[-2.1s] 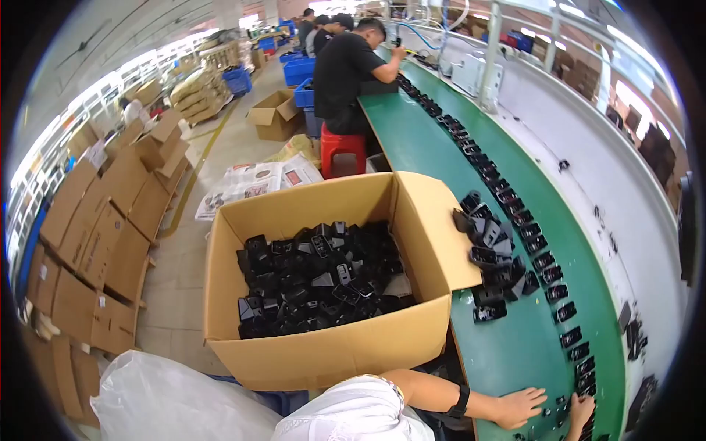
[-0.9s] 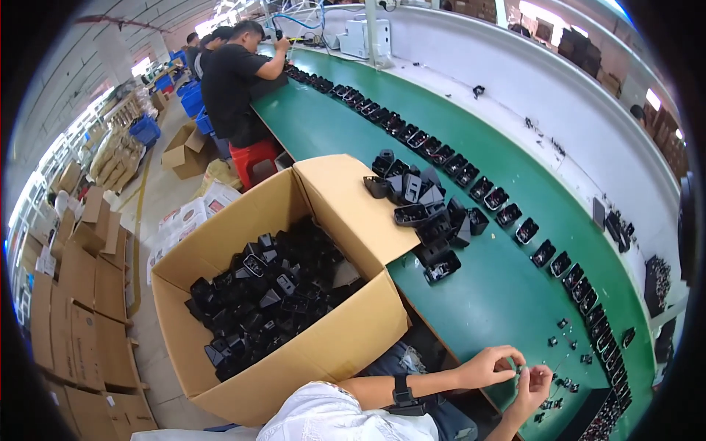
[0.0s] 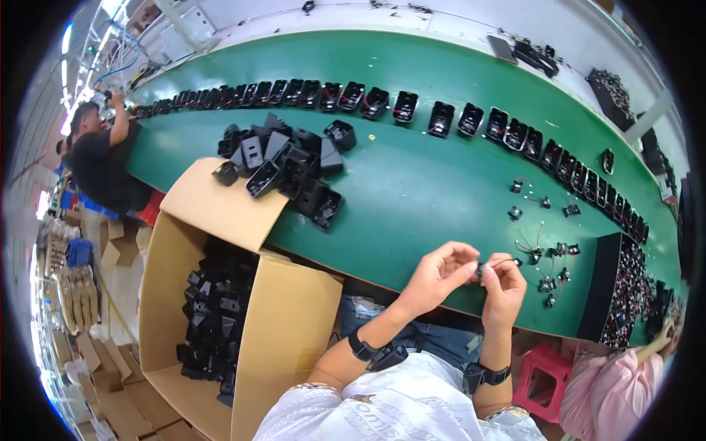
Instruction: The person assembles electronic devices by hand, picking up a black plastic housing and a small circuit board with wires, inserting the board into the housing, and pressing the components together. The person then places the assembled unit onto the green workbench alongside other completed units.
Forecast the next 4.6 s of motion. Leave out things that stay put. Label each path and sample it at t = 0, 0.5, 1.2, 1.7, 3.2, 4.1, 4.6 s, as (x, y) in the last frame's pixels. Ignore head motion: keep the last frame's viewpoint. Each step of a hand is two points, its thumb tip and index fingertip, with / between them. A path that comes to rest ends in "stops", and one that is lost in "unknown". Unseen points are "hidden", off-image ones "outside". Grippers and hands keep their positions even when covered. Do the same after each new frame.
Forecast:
black plastic housing: (327, 208) (359, 215) (440, 251) (444, 246) (443, 285) (499, 282) (529, 289)
small circuit board with wires: (481, 270) (482, 272) (467, 265) (446, 272) (444, 293) hidden hidden
left hand: (473, 269)/(475, 254) (379, 232)/(360, 197) (439, 275)/(441, 223) (441, 284)/(440, 260) (439, 304)/(465, 243) (499, 315)/(511, 274) (520, 322)/(543, 264)
right hand: (483, 270)/(488, 272) (483, 272)/(486, 275) (471, 269)/(474, 263) (451, 279)/(454, 272) (453, 293)/(454, 286) (497, 299)/(496, 286) (546, 302)/(516, 282)

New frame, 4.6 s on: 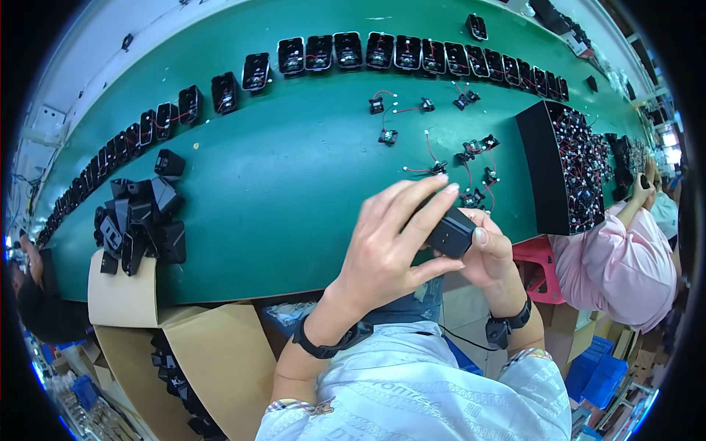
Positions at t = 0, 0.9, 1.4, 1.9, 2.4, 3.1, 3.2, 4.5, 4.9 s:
black plastic housing: (447, 229) (570, 100) (564, 92) stops
black plastic housing: hidden hidden hidden hidden (181, 241) (229, 235) (227, 231) (337, 251) (338, 251)
small circuit board with wires: hidden hidden hidden hidden (406, 198) (465, 208) (468, 209) (401, 234) (395, 223)
left hand: (456, 269)/(451, 191) (360, 214)/(356, 197) (368, 206)/(365, 189) (286, 182)/(277, 170) (193, 240)/(168, 231) (268, 239)/(222, 222) (269, 238)/(222, 220) (338, 277)/(351, 251) (357, 268)/(339, 230)
right hand: (479, 235)/(430, 221) (567, 114)/(571, 107) (571, 109)/(572, 93) (479, 214)/(484, 178) (413, 210)/(411, 191) (462, 214)/(467, 187) (464, 215)/(468, 189) (409, 233)/(410, 222) (405, 236)/(406, 221)

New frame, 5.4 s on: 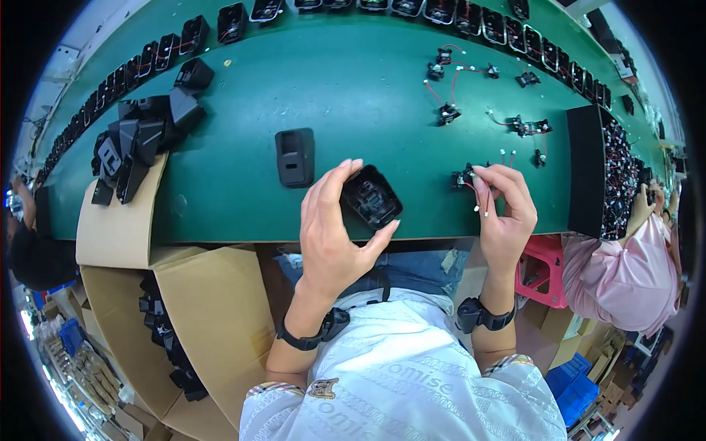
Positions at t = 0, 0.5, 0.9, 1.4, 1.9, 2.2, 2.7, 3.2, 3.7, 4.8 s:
black plastic housing: (372, 197) (399, 198) (384, 186) (430, 171) (453, 177) (427, 198) (434, 218) (437, 219) (469, 225) (462, 175)
small circuit board with wires: (469, 174) (439, 170) (459, 160) (478, 151) (500, 183) (434, 219) (431, 232) (439, 233) hidden hidden
left hand: (386, 222)/(351, 163) (417, 231)/(385, 158) (394, 201)/(392, 161) (445, 200)/(424, 136) (455, 218)/(443, 135) (431, 246)/(412, 139) (431, 260)/(433, 160) (446, 255)/(437, 162) (476, 253)/(476, 176) (468, 214)/(453, 154)
right hand: (474, 182)/(475, 170) (442, 166)/(443, 156) (423, 176)/(422, 169) (489, 156)/(485, 147) (498, 187)/(504, 178) (452, 225)/(464, 221) (449, 234)/(455, 234) (451, 236)/(451, 222) (499, 271)/(468, 237) (493, 183)/(460, 167)

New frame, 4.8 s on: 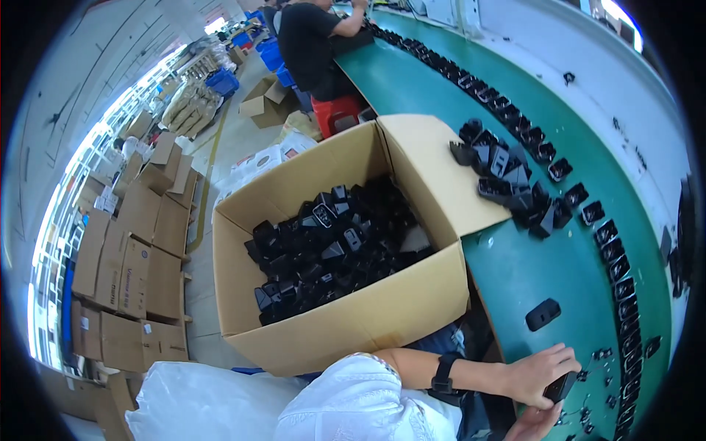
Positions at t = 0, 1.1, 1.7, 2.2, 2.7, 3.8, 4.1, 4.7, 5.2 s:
black plastic housing: (560, 386) (564, 402) (567, 399) (570, 383) (562, 388) hidden hidden hidden hidden
left hand: (542, 403)/(575, 370) (548, 417)/(581, 384) (554, 416)/(591, 381) (556, 402)/(595, 360) (549, 410)/(580, 363) (541, 404)/(564, 395) (537, 398)/(554, 394) (539, 401)/(546, 400) (544, 408)/(549, 408)
right hand: (562, 406)/(558, 385) (561, 411)/(580, 398) (559, 419)/(576, 401) (569, 406)/(579, 380) (564, 410)/(572, 389) unknown

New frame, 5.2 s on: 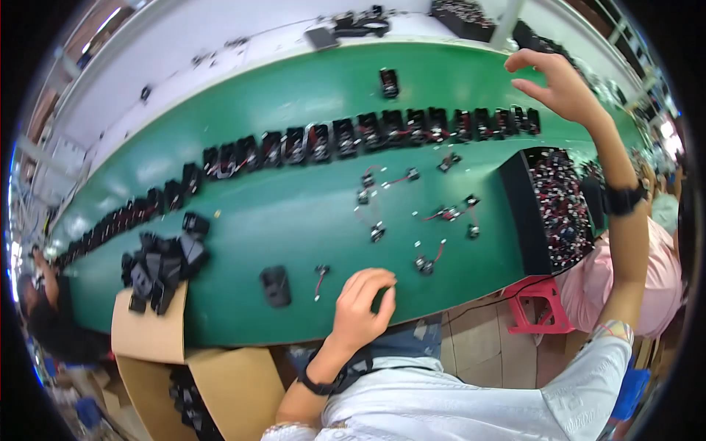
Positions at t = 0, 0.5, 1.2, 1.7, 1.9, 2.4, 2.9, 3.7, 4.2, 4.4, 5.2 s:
black plastic housing: (276, 286) (276, 286) (276, 286) (276, 286) (276, 286) (276, 286) (276, 286) (341, 304) (349, 310) (349, 308) (341, 302)
small circuit board with wires: (322, 270) (322, 270) (322, 270) (322, 270) (322, 270) (322, 270) (322, 270) (355, 300) (357, 318) (351, 324) (344, 305)
left hand: (389, 289)/(390, 283) (299, 296)/(265, 268) (424, 310)/(407, 269) (449, 300)/(422, 287) (451, 298)/(421, 285) (456, 309)/(420, 290) (286, 304)/(251, 273) (313, 323)/(335, 266) (336, 329)/(337, 275) (337, 331)/(336, 273) (336, 320)/(327, 271)
right hand: (521, 89)/(515, 74) (398, 192)/(401, 179) (334, 109)/(330, 102) (310, 145)/(300, 139) (304, 164)/(289, 161) (308, 137)/(300, 123) (377, 204)/(373, 195) (370, 299)/(373, 287) (373, 316)/(374, 313) (370, 321)/(370, 318) (351, 319)/(354, 310)

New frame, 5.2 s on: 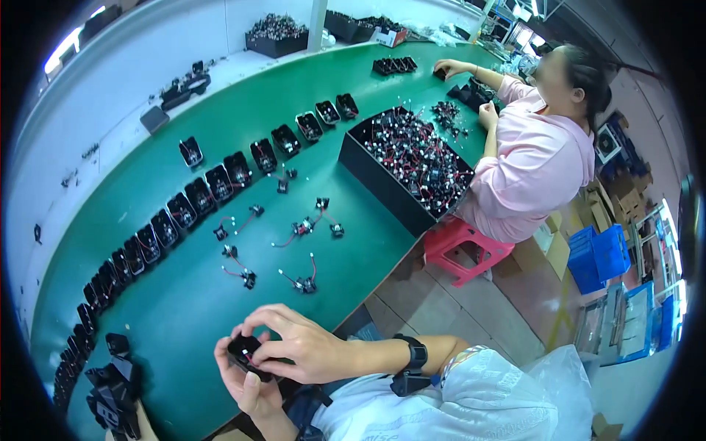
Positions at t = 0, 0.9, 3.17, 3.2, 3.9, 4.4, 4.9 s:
black plastic housing: (249, 357) (271, 331) hidden hidden hidden hidden hidden
black plastic housing: (126, 369) (126, 369) (124, 362) (124, 360) (180, 358) (227, 358) (232, 361)
small circuit board with wires: hidden hidden (250, 259) (250, 260) (248, 238) (296, 312) hidden
left hand: (252, 376)/(224, 336) (270, 339)/(246, 307) (151, 360)/(139, 357) (151, 358)/(137, 356) (196, 358)/(178, 351) (246, 349)/(203, 332) (252, 354)/(213, 339)
right hand: (265, 368)/(261, 359) (293, 356)/(278, 339) (262, 266)/(247, 261) (259, 267)/(246, 262) (257, 247)/(247, 239) (305, 320)/(279, 276) (192, 156)/(196, 134)

